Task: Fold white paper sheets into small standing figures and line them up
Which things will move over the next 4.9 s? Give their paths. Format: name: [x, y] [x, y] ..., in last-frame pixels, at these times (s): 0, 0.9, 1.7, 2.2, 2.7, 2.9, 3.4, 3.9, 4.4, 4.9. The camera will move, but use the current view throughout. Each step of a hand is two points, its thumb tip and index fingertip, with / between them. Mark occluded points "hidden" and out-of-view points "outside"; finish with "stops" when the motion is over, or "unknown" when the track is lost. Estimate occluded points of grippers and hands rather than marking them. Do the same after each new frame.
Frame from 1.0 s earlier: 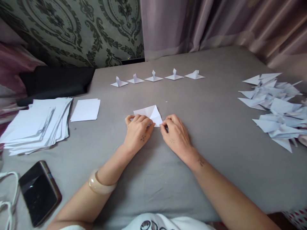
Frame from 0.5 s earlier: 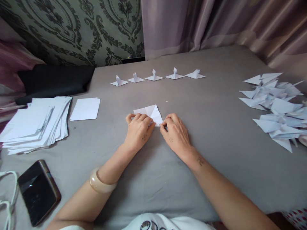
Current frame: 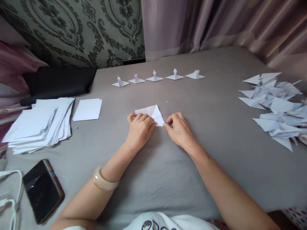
partly folded white paper figure: [152, 115] [150, 115] [151, 115] [158, 112] [168, 116] [168, 117] [167, 116] [166, 115] [164, 115] [162, 116]
left hand: [154, 122]/[153, 124] [154, 122]/[152, 125] [152, 123]/[151, 125] [152, 123]/[155, 122] [154, 127]/[158, 125] [157, 129]/[159, 128] [157, 127]/[157, 129] [154, 126]/[156, 128] [155, 126]/[154, 127] [150, 125]/[153, 124]
right hand: [166, 124]/[168, 123] [160, 124]/[160, 123] [162, 125]/[161, 121] [164, 125]/[161, 125] [169, 128]/[164, 128] [170, 130]/[166, 129] [165, 128]/[164, 129] [163, 123]/[166, 128] stops

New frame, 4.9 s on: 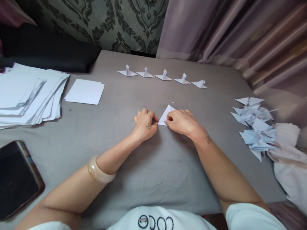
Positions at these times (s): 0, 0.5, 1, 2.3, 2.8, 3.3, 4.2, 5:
left hand: [153, 122]/[157, 122] [159, 128]/[167, 129] [160, 131]/[164, 131] [157, 132]/[168, 126] [155, 131]/[162, 130] [159, 123]/[158, 125] [154, 118]/[154, 120] [159, 129]/[162, 127]
right hand: [169, 121]/[170, 125] [168, 121]/[169, 125] [181, 124]/[175, 123] [177, 132]/[170, 125] [176, 132]/[169, 127] [176, 132]/[168, 128] [161, 136]/[162, 125] [172, 135]/[167, 128]

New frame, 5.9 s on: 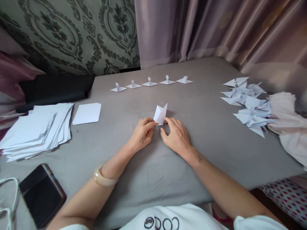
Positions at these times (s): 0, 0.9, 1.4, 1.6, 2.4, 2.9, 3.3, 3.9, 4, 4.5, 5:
partly folded white paper figure: [160, 115] [154, 123] [153, 120] [153, 120] [153, 122] [153, 122] [153, 120] stops
left hand: [151, 127]/[159, 125] [156, 131]/[160, 130] [157, 131]/[161, 128] [157, 131]/[160, 129] [158, 131]/[157, 133] [157, 129]/[155, 134] [157, 126]/[156, 129] stops
right hand: [164, 128]/[163, 120] [164, 122]/[161, 116] [170, 134]/[162, 130] [169, 135]/[161, 131] [166, 132]/[163, 130] [166, 130]/[165, 131] [166, 129]/[166, 131] [166, 128]/[166, 130] [166, 128]/[166, 130] [170, 128]/[170, 126] [167, 131]/[160, 131]

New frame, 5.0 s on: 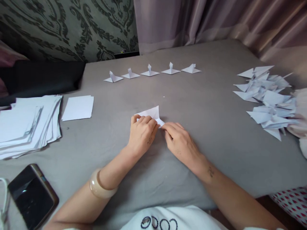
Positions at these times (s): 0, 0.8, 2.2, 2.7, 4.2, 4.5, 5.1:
partly folded white paper figure: [152, 116] [152, 116] [166, 115] [164, 114] [160, 114] [160, 114] [165, 115]
left hand: [158, 124]/[156, 127] [152, 124]/[154, 119] [155, 128]/[156, 127] [154, 127]/[154, 128] [148, 125]/[151, 124] [144, 123]/[151, 120] [158, 132]/[159, 131]
right hand: [169, 131]/[161, 131] [166, 135]/[155, 128] [168, 129]/[162, 127] [162, 126]/[164, 129] [163, 121]/[165, 125] [163, 121]/[165, 125] [176, 116]/[175, 117]

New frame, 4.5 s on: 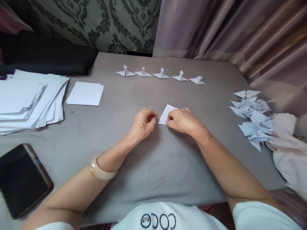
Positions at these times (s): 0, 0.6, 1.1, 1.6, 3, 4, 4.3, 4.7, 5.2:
left hand: [153, 120]/[159, 118] [164, 130]/[164, 130] [162, 130]/[168, 125] [160, 130]/[169, 125] [165, 132]/[168, 126] [163, 122]/[160, 124] stops
right hand: [170, 121]/[170, 125] [185, 118]/[183, 118] [180, 128]/[176, 126] [177, 130]/[171, 125] [175, 134]/[170, 124] [175, 135]/[167, 125] [174, 137]/[167, 125] [174, 133]/[167, 125] [173, 129]/[168, 124]

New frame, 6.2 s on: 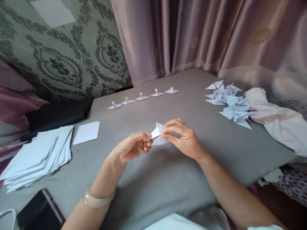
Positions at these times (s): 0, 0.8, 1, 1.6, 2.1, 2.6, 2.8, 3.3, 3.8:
partly folded white paper figure: [159, 135] [166, 135] [165, 134] [166, 134] [161, 138] [160, 140] [161, 142] [160, 147] [159, 149]
left hand: [152, 135]/[148, 140] [157, 137]/[159, 131] [156, 138]/[159, 131] [158, 139]/[164, 133] [156, 137]/[152, 133] [156, 134]/[155, 131] [156, 134]/[155, 132] [156, 136]/[155, 137] [153, 137]/[151, 140]
right hand: [163, 135]/[161, 134] [166, 139]/[164, 131] [166, 139]/[164, 133] [165, 137]/[164, 134] [169, 133]/[166, 132] [166, 132]/[166, 133] [166, 132]/[166, 133] [163, 134]/[164, 135] [152, 138]/[156, 138]

